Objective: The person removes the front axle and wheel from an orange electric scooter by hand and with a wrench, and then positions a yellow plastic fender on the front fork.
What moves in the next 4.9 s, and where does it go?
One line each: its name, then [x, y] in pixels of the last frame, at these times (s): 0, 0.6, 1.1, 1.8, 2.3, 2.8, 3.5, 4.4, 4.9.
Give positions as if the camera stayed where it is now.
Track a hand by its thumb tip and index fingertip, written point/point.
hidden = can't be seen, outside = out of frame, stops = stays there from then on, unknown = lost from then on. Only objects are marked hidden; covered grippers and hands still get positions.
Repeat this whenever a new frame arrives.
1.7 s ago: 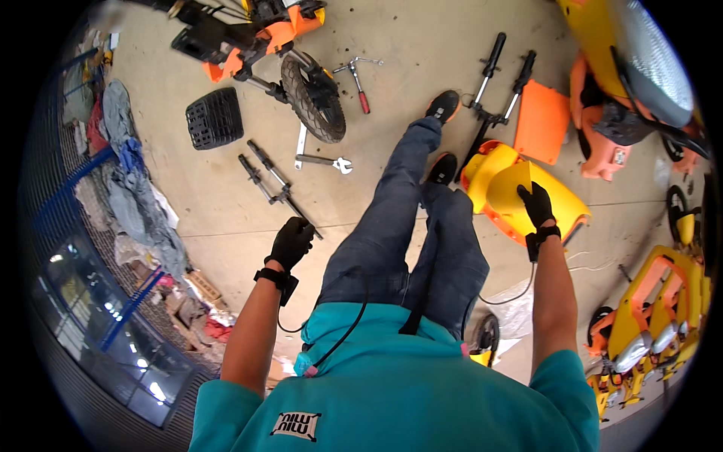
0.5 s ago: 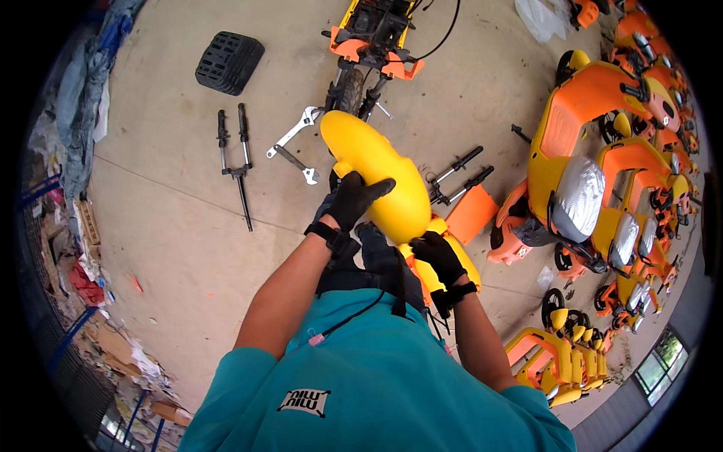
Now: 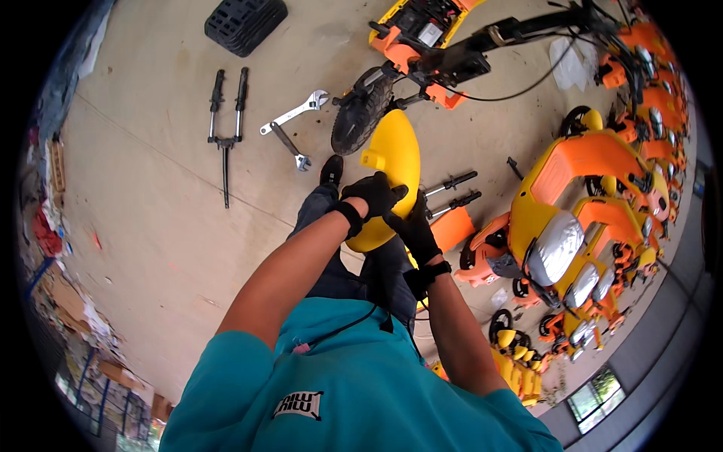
yellow plastic fender: [389, 175] [389, 162] [398, 183] [398, 181] [394, 181] [374, 172] [384, 142] [377, 196] [379, 202]
left hand: [405, 188]/[380, 182] [402, 152]/[385, 161] [409, 177]/[394, 181] [409, 169]/[396, 173] [405, 169]/[391, 170] [388, 168]/[375, 174] [399, 137]/[382, 146] [379, 167]/[376, 176] [389, 175]/[384, 184]
right hand: [384, 214]/[405, 186] [418, 145]/[417, 134] [483, 79]/[476, 78] [472, 84]/[474, 78] [472, 85]/[467, 84] [472, 90]/[465, 89] [430, 174]/[428, 172] [401, 214]/[391, 210] [398, 230]/[387, 230]

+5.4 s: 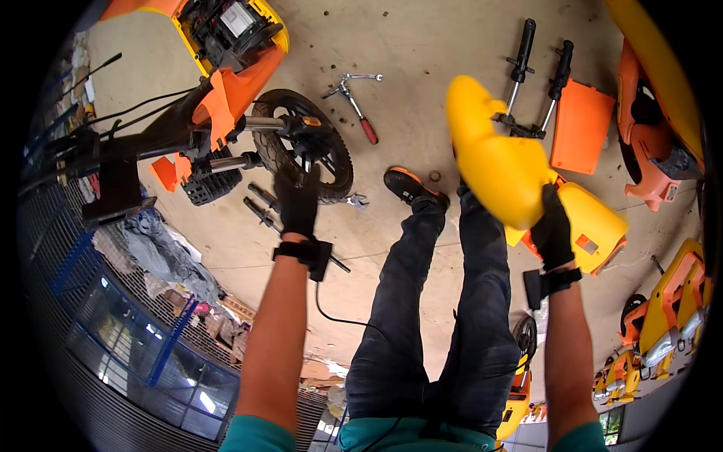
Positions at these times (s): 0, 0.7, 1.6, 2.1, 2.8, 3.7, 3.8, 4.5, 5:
yellow plastic fender: [498, 156] [490, 119] stops
black brake cable: [258, 106] [258, 106] [267, 106] [271, 106] [295, 91] [277, 95] [278, 91] [277, 86] [271, 78]
left hand: [322, 170]/[297, 168] [287, 160]/[259, 146] [292, 163]/[265, 144] [289, 164]/[271, 144] [289, 162]/[263, 143] [294, 152]/[257, 145] [294, 153]/[257, 145] [285, 153]/[259, 140] [281, 159]/[257, 144]
right hand: [544, 194]/[536, 182] [570, 167]/[572, 162] [265, 101]/[259, 102] [295, 104]/[284, 105] [310, 101]/[309, 97] [311, 99]/[303, 95] [310, 96]/[302, 93] [300, 90]/[301, 91] [293, 89]/[294, 93]

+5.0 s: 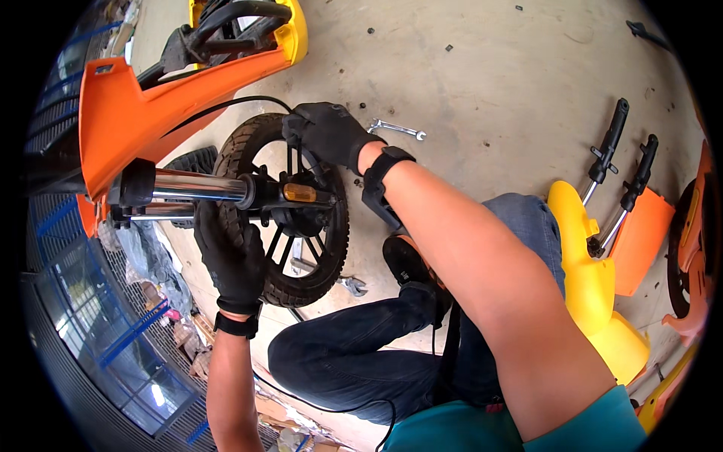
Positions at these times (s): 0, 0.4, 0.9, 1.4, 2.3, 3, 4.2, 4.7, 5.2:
black brake cable: [260, 98] [256, 109] [230, 138] [248, 110] [269, 95] [253, 99] [259, 96] stops
right hand: [287, 124]/[291, 130] [287, 133]/[300, 132] [284, 173]/[300, 164] [289, 134]/[310, 143] [317, 140]/[309, 132] [314, 140]/[309, 110] [306, 143]/[296, 135] [301, 151]/[291, 139] [301, 156]/[292, 147]

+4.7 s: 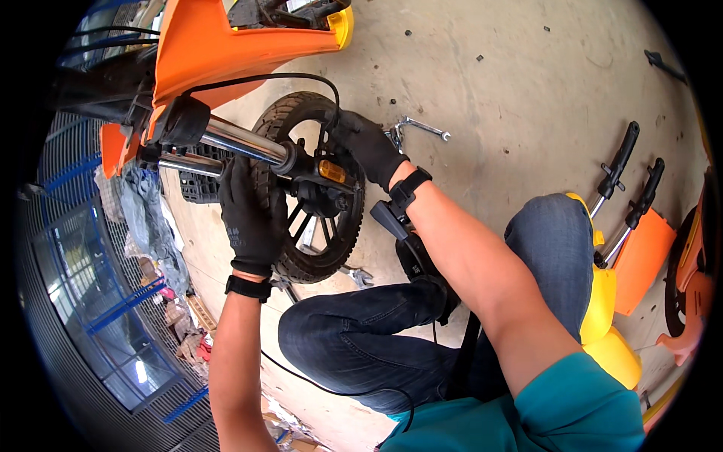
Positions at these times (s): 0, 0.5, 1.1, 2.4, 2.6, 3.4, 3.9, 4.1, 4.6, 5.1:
black brake cable: [302, 76] [302, 76] [302, 78] [304, 74] [303, 73] [302, 73] [302, 74] [302, 75] [302, 70] [333, 84]
left hand: [274, 189]/[244, 155] [274, 192]/[244, 158] [273, 191]/[242, 158] [272, 191]/[243, 157] [272, 191]/[243, 156] [273, 192]/[244, 156] [271, 191]/[243, 158] [272, 192]/[242, 158] [274, 189]/[245, 154] [283, 203]/[241, 174]
right hand: [333, 133]/[324, 121] [332, 139]/[323, 130] [328, 142]/[319, 130] [340, 133]/[332, 125] [347, 127]/[340, 119] [326, 145]/[319, 141] [338, 132]/[328, 137] [343, 128]/[333, 135] [345, 118]/[337, 127] [342, 112]/[339, 100]

